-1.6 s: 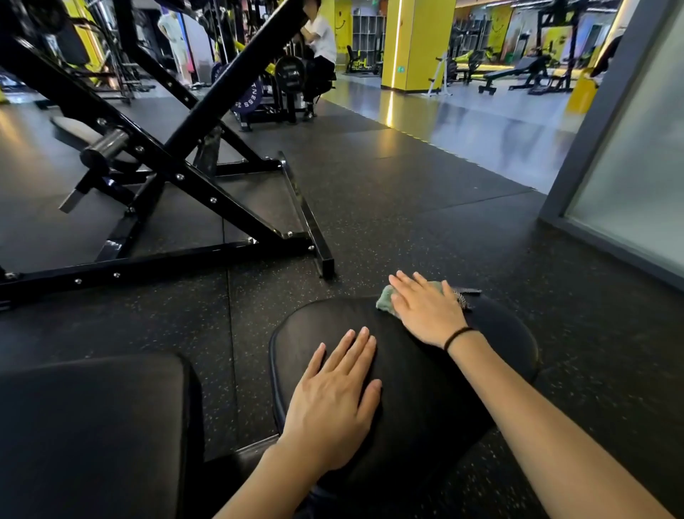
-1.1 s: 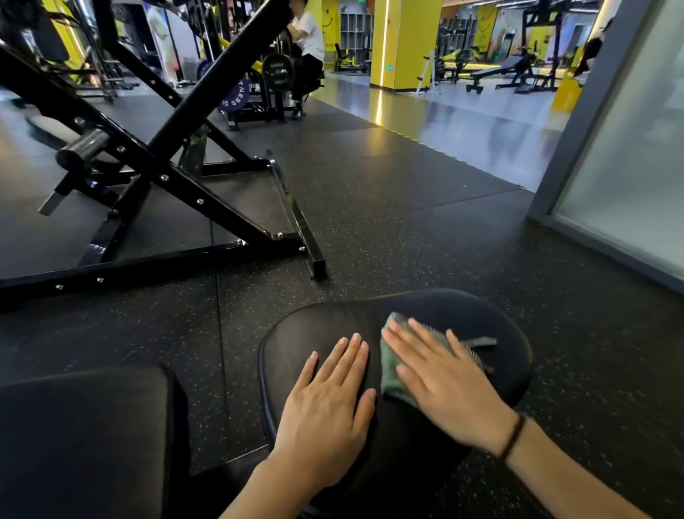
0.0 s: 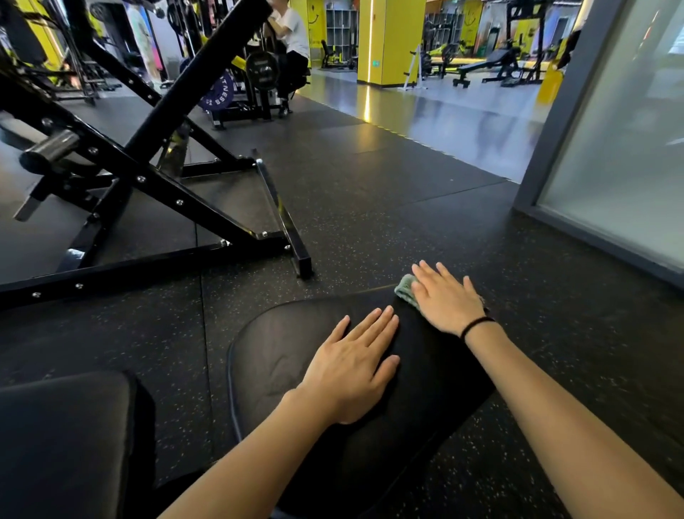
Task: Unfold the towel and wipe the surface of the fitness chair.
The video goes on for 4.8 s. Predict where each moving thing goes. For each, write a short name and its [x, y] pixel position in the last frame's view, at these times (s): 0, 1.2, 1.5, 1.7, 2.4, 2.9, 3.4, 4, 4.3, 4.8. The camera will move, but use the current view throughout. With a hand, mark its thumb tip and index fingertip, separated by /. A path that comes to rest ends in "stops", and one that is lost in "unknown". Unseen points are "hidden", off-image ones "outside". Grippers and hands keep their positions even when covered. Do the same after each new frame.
green towel: [413, 291] [454, 346] [444, 289] [455, 333] [417, 281] [393, 461] [474, 368] [407, 278] [330, 290] [289, 300]
right hand: [415, 280]/[414, 262] [454, 374]/[442, 324] [444, 294]/[443, 273] [448, 357]/[440, 314] [421, 283]/[421, 264] [385, 455]/[400, 405] [477, 373]/[501, 342] [411, 266]/[410, 270] [333, 283]/[330, 286] [292, 292]/[310, 306]

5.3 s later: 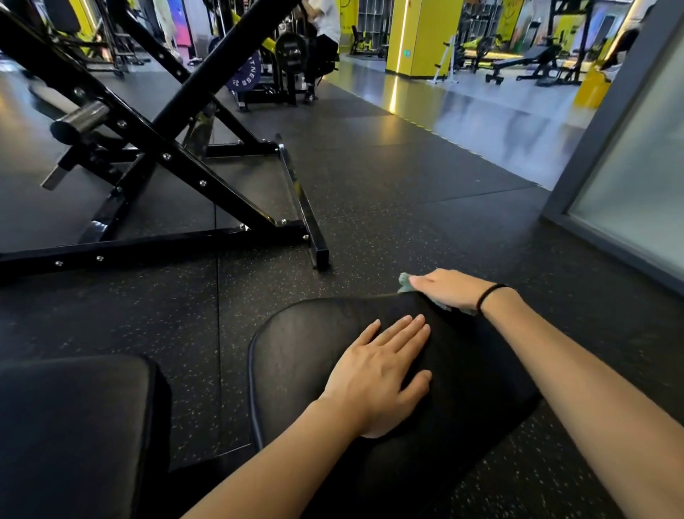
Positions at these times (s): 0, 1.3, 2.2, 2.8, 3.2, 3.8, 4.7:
green towel: [410, 286] [467, 452] [411, 487] outside [308, 407] [328, 287] [261, 312]
left hand: [431, 366]/[434, 317] [430, 367]/[431, 317] [410, 384]/[422, 341] [408, 385]/[421, 343] [411, 388]/[422, 344] [410, 382]/[420, 341] [397, 375]/[402, 359]
right hand: [408, 277]/[411, 286] [465, 478]/[503, 430] [379, 502]/[441, 452] outside/[314, 495] unknown

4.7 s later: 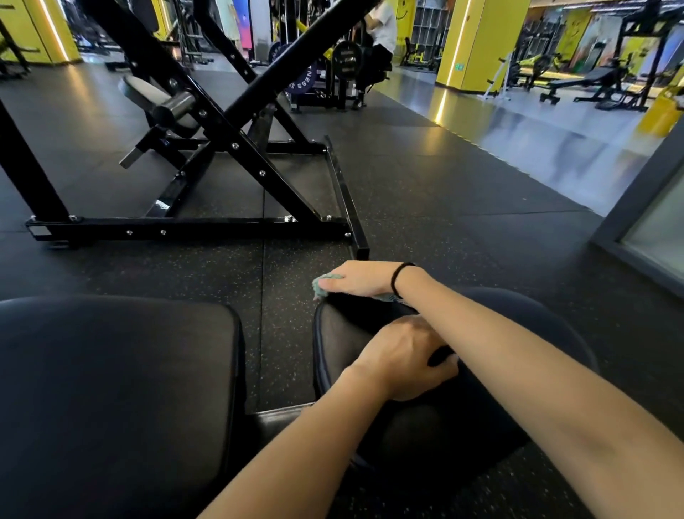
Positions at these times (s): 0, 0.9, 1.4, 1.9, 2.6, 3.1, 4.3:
green towel: [326, 285] [309, 316] [338, 295] [364, 276] [417, 366] [482, 305] [532, 389]
left hand: [454, 352]/[459, 339] [414, 366]/[412, 341] [412, 384]/[413, 370] [417, 382]/[430, 341] [400, 370]/[407, 317] [406, 365]/[404, 307] [410, 365]/[409, 311]
right hand: [320, 283]/[320, 294] [292, 368]/[312, 359] unknown

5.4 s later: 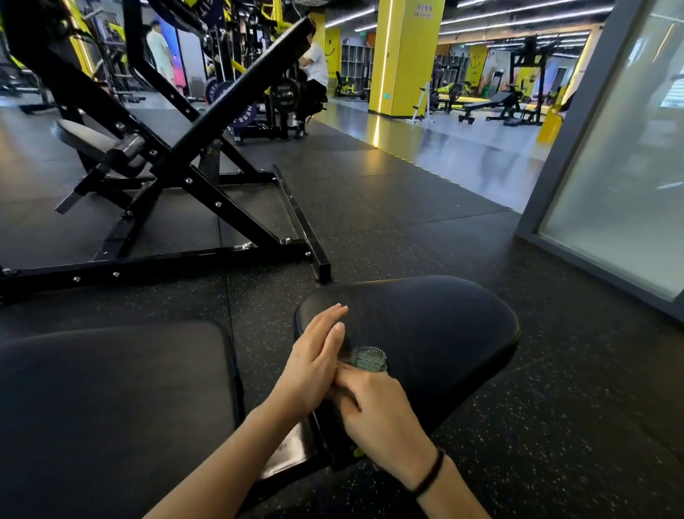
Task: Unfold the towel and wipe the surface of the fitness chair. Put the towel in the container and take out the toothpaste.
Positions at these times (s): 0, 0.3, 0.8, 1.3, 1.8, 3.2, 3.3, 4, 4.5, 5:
green towel: [367, 362] [344, 370] [111, 323] outside outside hidden hidden outside outside outside
left hand: [343, 323]/[351, 305] [332, 316]/[348, 327] [61, 282]/[84, 287] outside outside unknown
right hand: [331, 384]/[314, 369] [354, 325]/[335, 331] [62, 274]/[122, 292] outside outside unknown

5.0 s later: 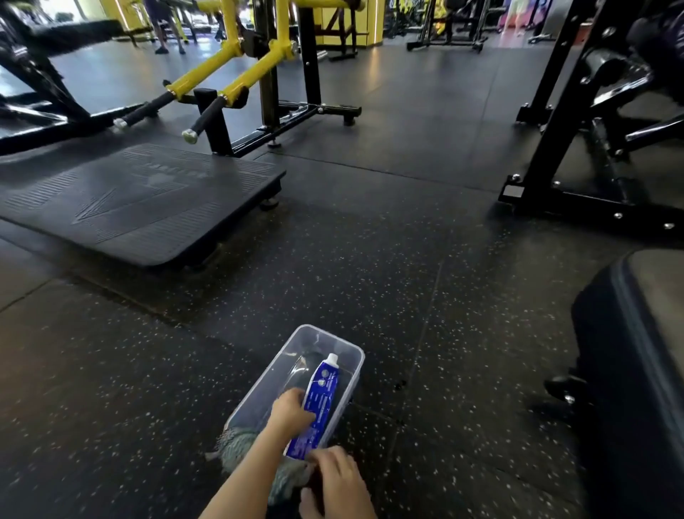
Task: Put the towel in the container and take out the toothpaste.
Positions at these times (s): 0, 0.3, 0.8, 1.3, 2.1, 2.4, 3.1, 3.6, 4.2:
blue toothpaste tube: [315, 409] [323, 415] [304, 344] [250, 383] hidden hidden hidden hidden hidden
white toothpaste cap: [332, 360] [350, 370] [339, 287] [323, 303] [568, 204] outside outside outside outside
left hand: [311, 413]/[308, 396] [311, 414]/[312, 403] [287, 344]/[299, 336] [300, 353]/[303, 331] unknown
right hand: [279, 500]/[289, 451] [326, 473]/[323, 465] [323, 343]/[352, 316] [292, 290]/[316, 320] unknown

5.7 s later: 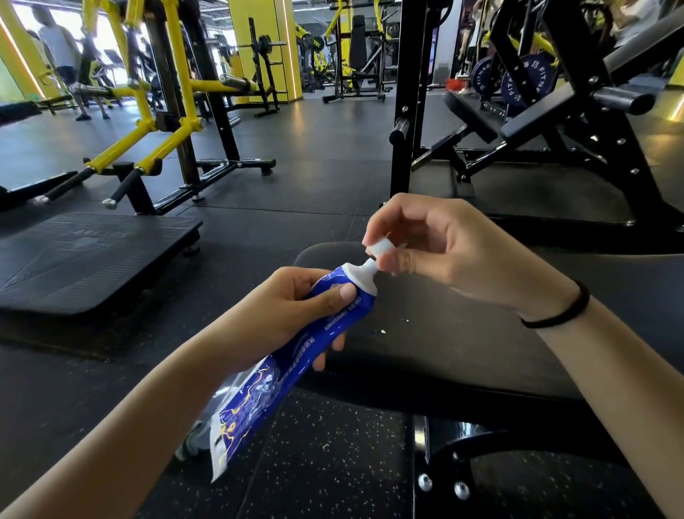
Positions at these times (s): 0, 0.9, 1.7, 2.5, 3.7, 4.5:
blue toothpaste tube: [289, 358] [324, 465] [314, 469] [289, 491] [191, 341] [195, 326]
white toothpaste cap: [381, 249] [376, 281] [381, 298] [382, 299] [385, 294] [368, 305]
left hand: [356, 291]/[359, 312] [350, 407]/[362, 402] [347, 406]/[356, 400] [334, 421]/[319, 445] [224, 301]/[238, 290] [243, 312]/[244, 316]
right hand: [372, 261]/[367, 247] [367, 291]/[363, 280] [374, 301]/[368, 299] [377, 303]/[369, 299] [381, 297]/[371, 291] [366, 315]/[357, 305]

